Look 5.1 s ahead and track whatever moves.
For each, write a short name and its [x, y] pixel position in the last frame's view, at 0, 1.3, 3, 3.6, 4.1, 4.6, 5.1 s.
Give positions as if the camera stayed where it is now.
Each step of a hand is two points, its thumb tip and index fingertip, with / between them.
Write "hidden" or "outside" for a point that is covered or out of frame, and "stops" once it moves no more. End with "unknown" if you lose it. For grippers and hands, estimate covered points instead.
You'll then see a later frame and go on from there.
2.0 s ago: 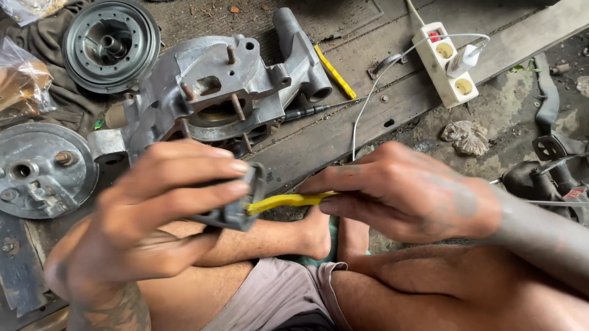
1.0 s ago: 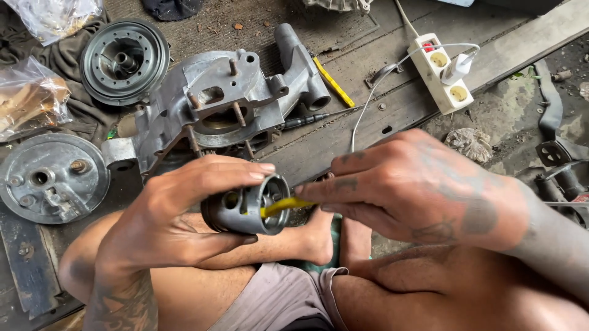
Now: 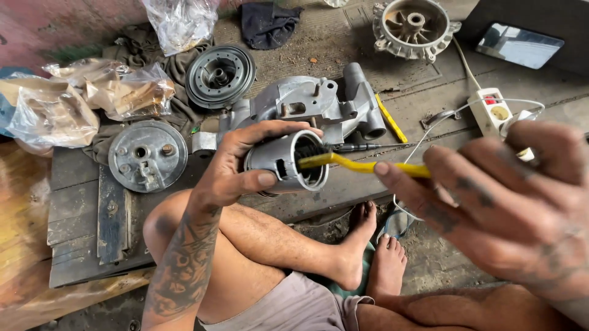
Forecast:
gray metal piston: [287, 164] [288, 169] [315, 162] [321, 172] [307, 167] [296, 161] [289, 160]
yellow-handled brush: [377, 168] [407, 174] [413, 149] [411, 150] [408, 152] [394, 151] [390, 155]
left hand: [269, 185]/[304, 129] [267, 152]/[312, 137] [289, 140]/[318, 136] [285, 129]/[328, 159] [289, 135]/[317, 135] [288, 136]/[303, 145] [281, 140]/[299, 143]
right hand: [400, 162]/[391, 162] [440, 176]/[423, 186] [424, 162]/[447, 160] unknown

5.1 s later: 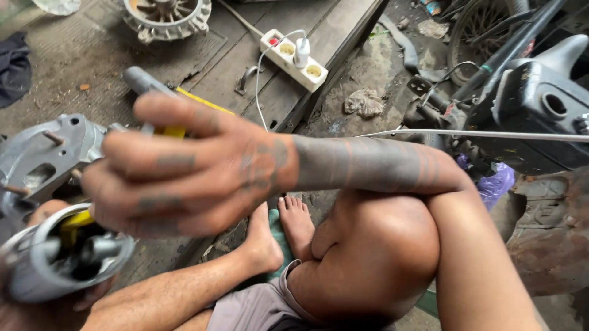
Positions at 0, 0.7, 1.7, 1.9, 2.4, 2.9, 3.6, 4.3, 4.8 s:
gray metal piston: [64, 254] [61, 248] [53, 237] [61, 236] [82, 225] [82, 225] [40, 255] [86, 266] [92, 259]
yellow-handled brush: [92, 215] [107, 197] [155, 149] [124, 213] [117, 201] [114, 188] [121, 209] [133, 220] [129, 210]
left hand: [11, 251]/[75, 221] [10, 258]/[81, 219] outside/[41, 197] outside/[59, 199] outside/[82, 203] [94, 243]/[70, 203] [91, 280]/[20, 230] [113, 278]/[70, 227] [117, 273]/[69, 220]
right hand: [106, 180]/[92, 189] [113, 184]/[110, 193] [160, 126]/[156, 153] [121, 191]/[145, 208] [99, 196]/[106, 202] [139, 175]/[112, 170] [152, 199]/[133, 195] [156, 207]/[134, 206] [155, 193]/[130, 193]

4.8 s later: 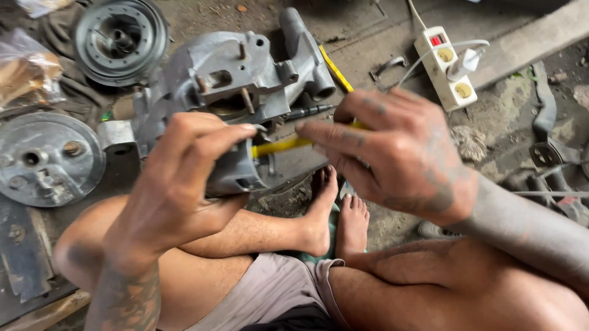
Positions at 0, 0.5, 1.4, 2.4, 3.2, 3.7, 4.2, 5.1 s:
gray metal piston: [237, 168] [224, 151] [239, 153] [223, 145] [224, 147] [225, 142] [233, 147] [231, 156]
yellow-handled brush: [296, 143] [327, 117] [342, 131] [340, 118] [346, 120] [362, 105] [340, 133] [334, 113]
left hand: [241, 189]/[248, 125] [242, 181]/[222, 110] [261, 189]/[241, 106] [242, 163]/[202, 95] [240, 168]/[231, 106] [244, 168]/[237, 102] [248, 170]/[241, 110] [247, 179]/[244, 120]
right hand: [326, 139]/[305, 128] [351, 104]/[329, 101] [357, 105]/[359, 122] [398, 83]/[393, 60] [379, 111]/[365, 86] [390, 100]/[376, 83] [372, 114]/[358, 99] [362, 117]/[346, 100]

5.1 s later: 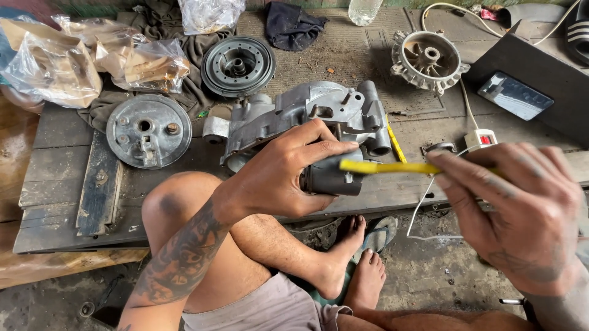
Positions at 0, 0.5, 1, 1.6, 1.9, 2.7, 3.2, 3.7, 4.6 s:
gray metal piston: [332, 172] [334, 165] [344, 170] [339, 128] [338, 131] [346, 167] [342, 148] [347, 141] [345, 146]
yellow-handled brush: [419, 167] [432, 167] [419, 174] [397, 145] [399, 149] [431, 150] [468, 142] [429, 149] [429, 168]
left hand: [334, 195]/[356, 149] [336, 198]/[353, 140] [345, 204]/[356, 141] [356, 165]/[336, 106] [350, 165]/[332, 114] [328, 210]/[347, 133] [331, 193]/[342, 115] [349, 176]/[349, 114] [343, 161]/[359, 156]
right hand: [441, 177]/[432, 160] [450, 168]/[443, 159] [440, 167]/[439, 170] [438, 190]/[417, 139] [444, 189]/[413, 143] [467, 173]/[445, 150] [501, 164]/[480, 137] [463, 158]/[451, 146] [485, 184]/[444, 162]

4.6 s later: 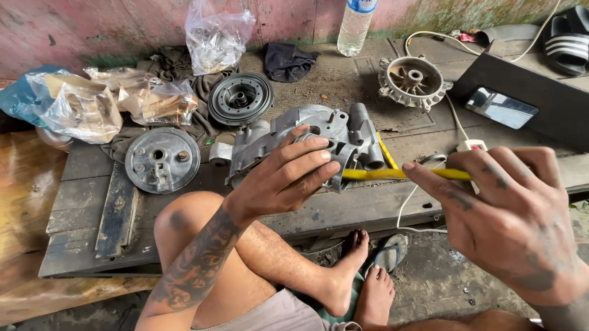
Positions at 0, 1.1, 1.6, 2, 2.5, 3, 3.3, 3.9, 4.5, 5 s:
gray metal piston: [327, 161] [323, 177] [333, 177] [315, 162] [332, 169] [323, 165] [326, 170] [315, 171] [316, 186] [322, 170]
yellow-handled brush: [400, 174] [393, 199] [405, 181] [387, 195] [383, 175] [387, 172] [385, 177] [403, 180] [466, 136] [399, 120]
left hand: [328, 175]/[336, 167] [319, 194]/[321, 196] [332, 194]/[338, 190] [326, 173]/[331, 172] [331, 184]/[333, 167] [331, 192]/[325, 141] [330, 196]/[329, 144] [317, 190]/[307, 151] [313, 207]/[300, 162] [334, 209]/[289, 144]
right hand: [450, 184]/[411, 167] [434, 204]/[403, 191] [413, 173]/[395, 170] [397, 204]/[376, 183] [390, 173]/[388, 173] [408, 168]/[426, 182] [395, 178]/[406, 187] [441, 189]/[439, 187] [468, 158]/[448, 145] [360, 190]/[369, 163]

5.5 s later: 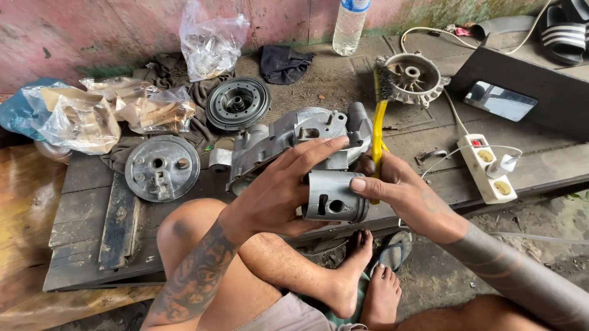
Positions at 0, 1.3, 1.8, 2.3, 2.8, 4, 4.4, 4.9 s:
gray metal piston: [335, 196] [353, 210] [380, 214] [370, 230] [365, 212] [338, 199] [219, 119] [287, 142]
yellow-handled brush: [378, 129] [371, 137] [375, 134] [348, 152] [376, 134] [371, 136] [343, 210] [347, 197]
left hand: [328, 217]/[344, 188] [334, 227]/[352, 198] [333, 224]/[339, 192] [352, 227]/[362, 213] [360, 220]/[358, 215] [347, 224]/[331, 162] [181, 128]/[212, 97] [259, 145]/[275, 127]
right hand: [359, 184]/[360, 176] [376, 187]/[353, 170] [395, 182]/[360, 167] [373, 191]/[338, 186] [369, 171]/[353, 164] [367, 167]/[351, 170] [362, 215]/[355, 204] [378, 187]/[373, 173]

